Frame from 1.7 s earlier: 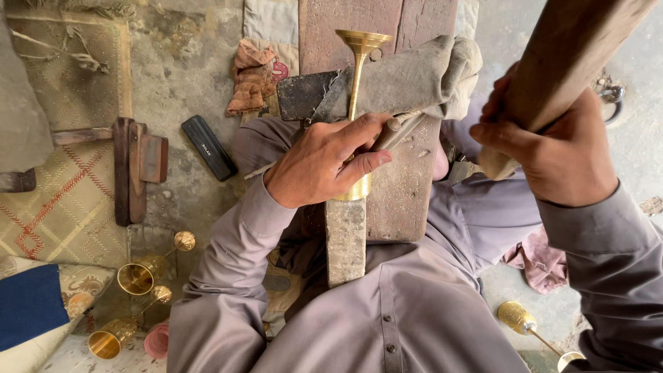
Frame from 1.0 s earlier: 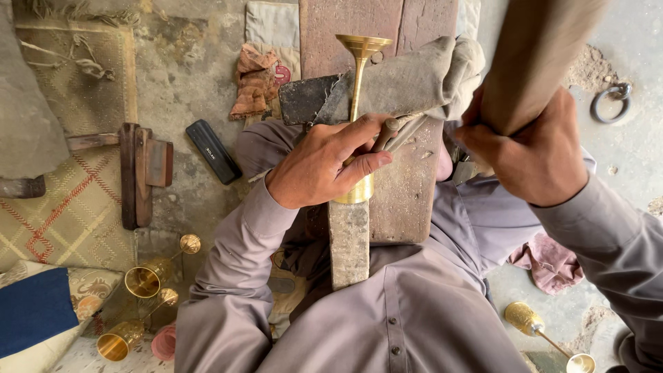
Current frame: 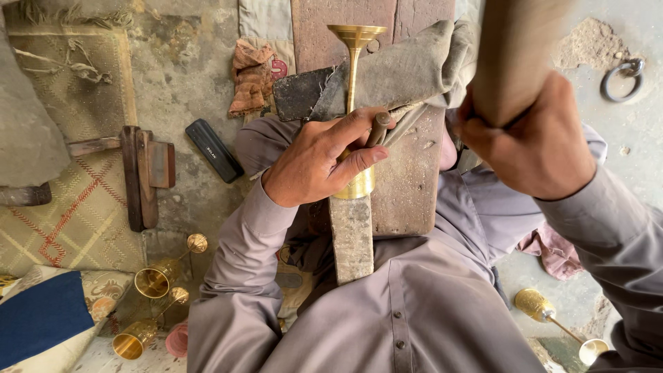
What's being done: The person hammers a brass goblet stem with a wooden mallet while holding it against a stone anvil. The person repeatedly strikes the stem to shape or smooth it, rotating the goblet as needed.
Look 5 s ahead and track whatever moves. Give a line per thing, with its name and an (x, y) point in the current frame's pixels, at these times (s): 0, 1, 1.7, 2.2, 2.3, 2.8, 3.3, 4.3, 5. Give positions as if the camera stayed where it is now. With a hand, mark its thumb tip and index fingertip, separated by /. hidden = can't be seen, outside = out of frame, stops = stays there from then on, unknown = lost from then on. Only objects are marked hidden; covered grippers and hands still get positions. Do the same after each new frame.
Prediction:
wooden mallet bar: (518, 52) (457, 99) (441, 112) (508, 47) (429, 111) (440, 102) (436, 98) (424, 121) (501, 57)
small metal chisel: (377, 131) (373, 141) (374, 151) (381, 141) (375, 149) (378, 146) (378, 145) hidden (375, 142)
left hand: (386, 153)/(386, 118) (385, 164)/(380, 132) (387, 165)/(385, 135) (384, 165)/(381, 135) (388, 165)/(379, 145) (384, 168)/(369, 150) (385, 167)/(385, 137) (382, 167)/(383, 126) (380, 168)/(388, 134)
right hand: (465, 119)/(471, 105) (494, 151)/(512, 103) (491, 113)/(494, 85) (482, 115)/(491, 90) (478, 117)/(483, 92) (481, 113)/(488, 91) (484, 119)/(489, 88) (481, 120)/(484, 82) (488, 120)/(499, 85)

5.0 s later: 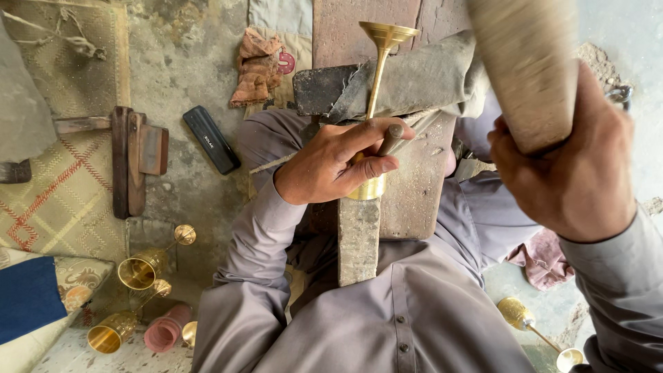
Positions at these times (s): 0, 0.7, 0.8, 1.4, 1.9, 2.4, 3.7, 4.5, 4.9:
wooden mallet bar: (528, 67) (563, 163) (568, 162) (561, 33) (395, 85) (394, 92) (483, 28) (416, 57) (398, 68)
small metal chisel: (390, 142) (257, 168) (260, 166) (347, 131) (351, 134) (352, 140) stops
left hand: (393, 168)/(403, 135) (281, 176)/(265, 159) (288, 175)/(270, 157) (364, 156)/(350, 120) (367, 154)/(348, 131) (367, 157)/(350, 124) (367, 160)/(355, 132) stops
right hand: (507, 129)/(524, 95) (521, 197)/(533, 194) (523, 194)/(534, 191) (491, 149)/(526, 108) (473, 100)/(483, 68) (468, 102)/(483, 70) (464, 85)/(485, 25) (460, 103)/(473, 63) (468, 108)/(472, 66)

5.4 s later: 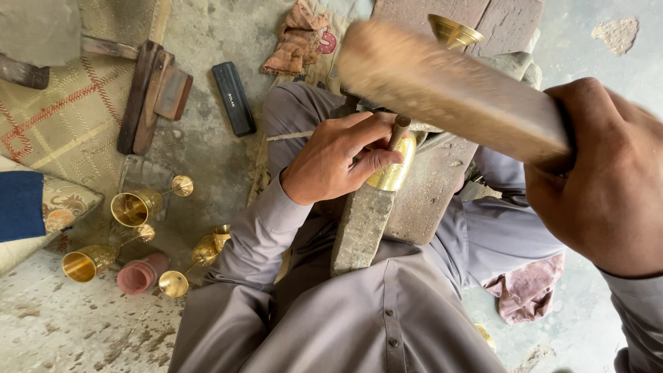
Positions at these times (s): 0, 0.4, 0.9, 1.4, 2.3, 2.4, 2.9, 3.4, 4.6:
wooden mallet bar: (466, 100) (510, 102) (572, 57) (484, 83) (479, 87) (477, 75) (493, 76) (475, 90) (465, 95)
small metal chisel: (398, 134) (376, 100) (409, 110) (405, 115) (408, 120) (412, 117) (407, 116) (407, 120) (403, 127)
left hand: (398, 161)/(393, 139) (394, 129)/(384, 106) (412, 142)/(400, 120) (412, 139)/(401, 115) (412, 148)/(404, 115) (410, 150)/(406, 116) (407, 151)/(403, 120) (408, 154)/(395, 127) (409, 156)/(400, 129)
right hand: (545, 150)/(552, 106) (525, 144)/(564, 111) (558, 126)/(587, 71) (566, 113)/(566, 78) (551, 120)/(545, 87) (544, 124)/(543, 81) (559, 125)/(551, 85) (546, 119)/(541, 78) (536, 116)/(535, 77)

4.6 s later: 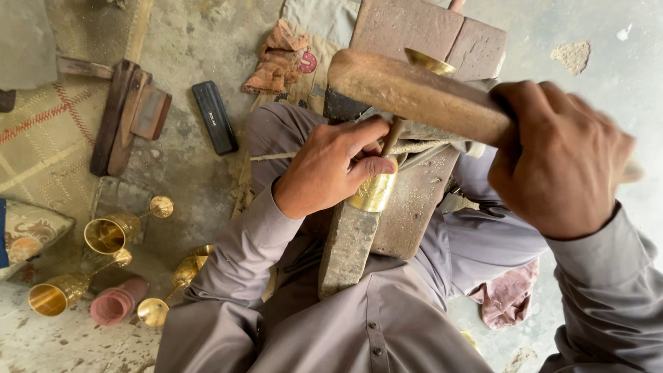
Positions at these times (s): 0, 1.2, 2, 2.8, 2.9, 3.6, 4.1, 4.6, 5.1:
wooden mallet bar: (451, 106) (453, 90) (471, 70) (450, 114) (458, 114) (443, 120) (448, 106) (448, 115) (452, 109)
small metal chisel: (392, 138) (392, 134) (389, 136) (392, 146) (390, 149) (390, 154) (388, 143) (391, 151) (388, 147)
left hand: (398, 166)/(389, 139) (401, 168)/(391, 135) (397, 167)/(387, 136) (399, 176)/(384, 147) (399, 176)/(381, 152) (399, 181)/(386, 149) (396, 172)/(387, 140) (401, 179)/(383, 151) (400, 172)/(386, 148)
right hand: (518, 126)/(516, 89) (522, 120)/(519, 86) (518, 130)/(519, 89) (537, 137)/(538, 95) (537, 142)/(536, 103) (525, 129)/(514, 100) (530, 125)/(523, 92) (535, 131)/(522, 93) (535, 136)/(529, 93)

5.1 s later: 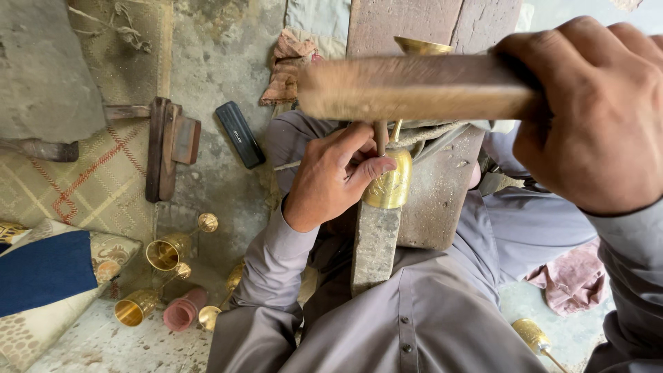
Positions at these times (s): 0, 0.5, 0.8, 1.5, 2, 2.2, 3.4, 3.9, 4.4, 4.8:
wooden mallet bar: (440, 88) (432, 99) (433, 97) (433, 75) (643, 137) (615, 196) (484, 125) (489, 125) (470, 147) (587, 61)
small metal chisel: (381, 139) (382, 146) (378, 144) (374, 136) (304, 152) (279, 185) (305, 194) (342, 128) (332, 124) (409, 109)
long-stemmed brass goblet: (398, 126) (398, 126) (398, 126) (398, 126) (398, 126) (398, 126) (398, 126) (398, 126) (425, 83) (415, 75)
left hand: (396, 163)/(381, 140) (397, 168)/(383, 142) (394, 164)/(379, 143) (392, 164)/(374, 146) (328, 161)/(316, 148) (302, 186)/(290, 176) (328, 202)/(314, 191) (372, 143)/(350, 125) (361, 135)/(340, 120) (422, 137)/(410, 112)
right hand: (541, 101)/(519, 55) (518, 103)/(508, 63) (526, 95)/(518, 52) (533, 107)/(525, 60) (589, 199)/(625, 192) (573, 214)/(586, 211) (527, 154)/(537, 134) (524, 137)/(533, 122) (504, 141)/(507, 120) (563, 134)/(599, 90)

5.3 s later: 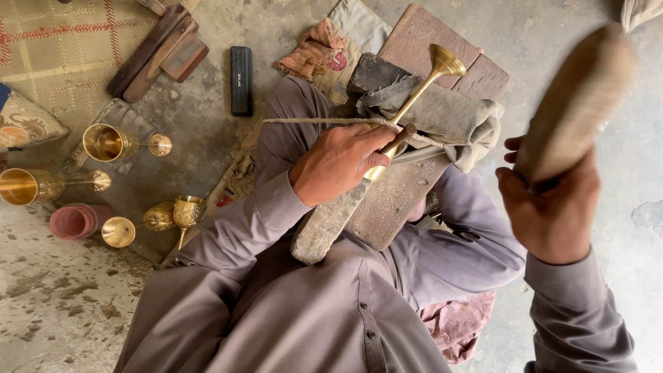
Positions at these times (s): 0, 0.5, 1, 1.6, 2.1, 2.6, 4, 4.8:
wooden mallet bar: (572, 109) (512, 125) (539, 107) (491, 145) (543, 111) (561, 108) (488, 178) (507, 113)
left hand: (389, 162)/(393, 134) (387, 159)/(391, 135) (388, 160)/(391, 135) (391, 159)/(393, 136) (389, 161)/(391, 136) (390, 163)/(391, 138) (388, 163)/(392, 146) (388, 161)/(382, 143)
right hand: (510, 176)/(543, 134) (517, 170)/(525, 134) (507, 160)/(520, 127) (528, 149)/(517, 132) (511, 156)/(530, 118) (511, 163)/(531, 127) (528, 195)/(519, 172) (522, 155)/(530, 115)

